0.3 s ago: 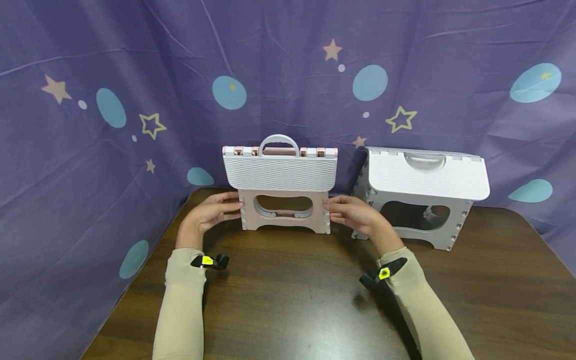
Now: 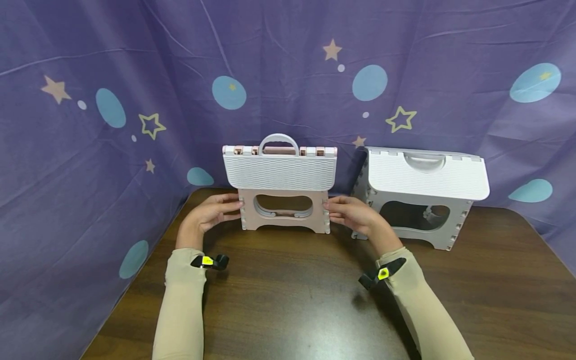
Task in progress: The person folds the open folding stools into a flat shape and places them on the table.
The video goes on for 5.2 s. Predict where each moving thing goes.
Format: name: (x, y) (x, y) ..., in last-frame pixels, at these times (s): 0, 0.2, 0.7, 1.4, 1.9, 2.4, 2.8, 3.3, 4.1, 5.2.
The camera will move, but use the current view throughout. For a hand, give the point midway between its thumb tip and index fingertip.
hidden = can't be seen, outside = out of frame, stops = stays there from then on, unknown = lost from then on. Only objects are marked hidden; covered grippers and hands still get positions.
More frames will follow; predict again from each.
pink and white folding stool: (283, 189) (283, 189) (283, 187) (283, 187) (283, 187) (283, 187) (283, 188) (283, 186) (281, 182) (280, 174)
left hand: (237, 201) (237, 200) (237, 199) (237, 199) (237, 199) (237, 199) (237, 200) (237, 198) (234, 195) (229, 188)
right hand: (319, 206) (318, 206) (317, 205) (318, 204) (318, 205) (318, 205) (317, 205) (316, 203) (315, 200) (317, 194)

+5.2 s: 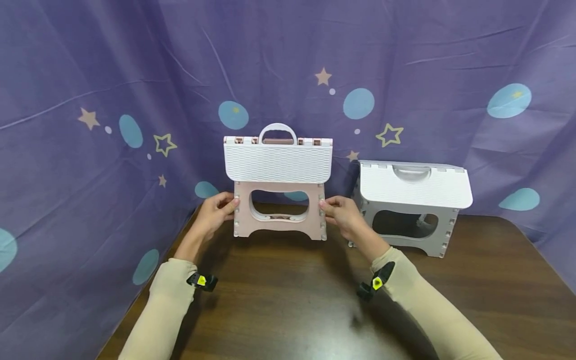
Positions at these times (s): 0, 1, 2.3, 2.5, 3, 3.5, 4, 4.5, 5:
pink and white folding stool: (279, 186) (283, 192) (282, 200) (281, 201) (281, 206) (281, 207) (281, 211) (280, 215) (279, 218)
left hand: (232, 200) (238, 203) (237, 214) (237, 215) (237, 218) (238, 219) (238, 222) (238, 224) (237, 227)
right hand: (313, 204) (311, 202) (313, 210) (313, 211) (312, 216) (311, 218) (310, 220) (309, 223) (308, 226)

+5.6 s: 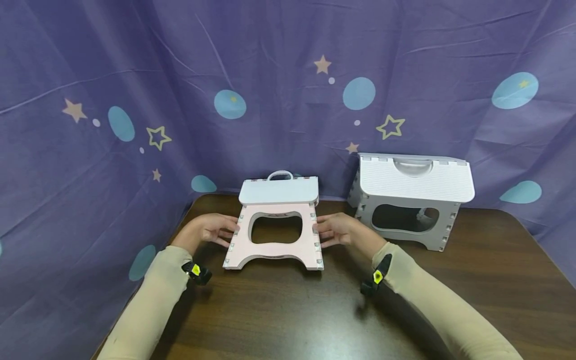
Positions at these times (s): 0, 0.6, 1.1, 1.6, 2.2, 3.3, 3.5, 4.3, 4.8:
pink and white folding stool: (276, 218) (276, 222) (277, 225) (276, 226) (276, 227) stops
right hand: (306, 225) (305, 229) (306, 230) (305, 231) (305, 232) (305, 235) stops

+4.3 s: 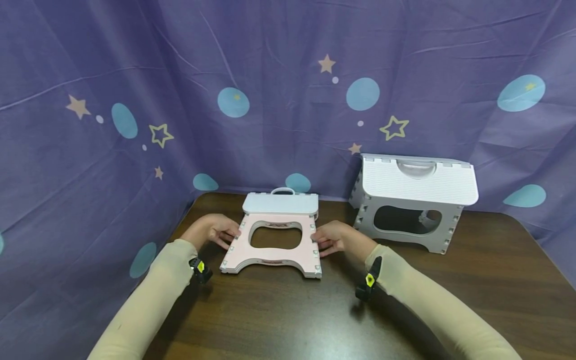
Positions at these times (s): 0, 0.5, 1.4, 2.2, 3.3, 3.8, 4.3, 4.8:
left hand: (236, 234) (235, 234) (237, 227) (235, 225) (235, 222) (235, 223) (235, 220) (239, 203)
right hand: (304, 237) (303, 238) (302, 234) (301, 234) (301, 228) (301, 229) (301, 223) (301, 210)

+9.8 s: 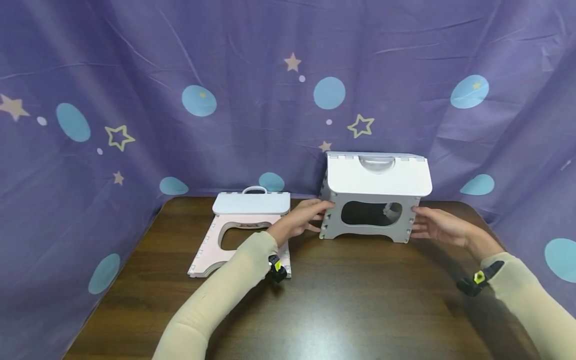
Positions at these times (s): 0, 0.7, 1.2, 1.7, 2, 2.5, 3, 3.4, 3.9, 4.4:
gray and white folding stool: (373, 197) (363, 197) (359, 197) (354, 196) stops
left hand: (327, 206) (316, 206) (312, 206) (307, 206) (306, 206) stops
right hand: (402, 211) (391, 212) (386, 211) (382, 211) stops

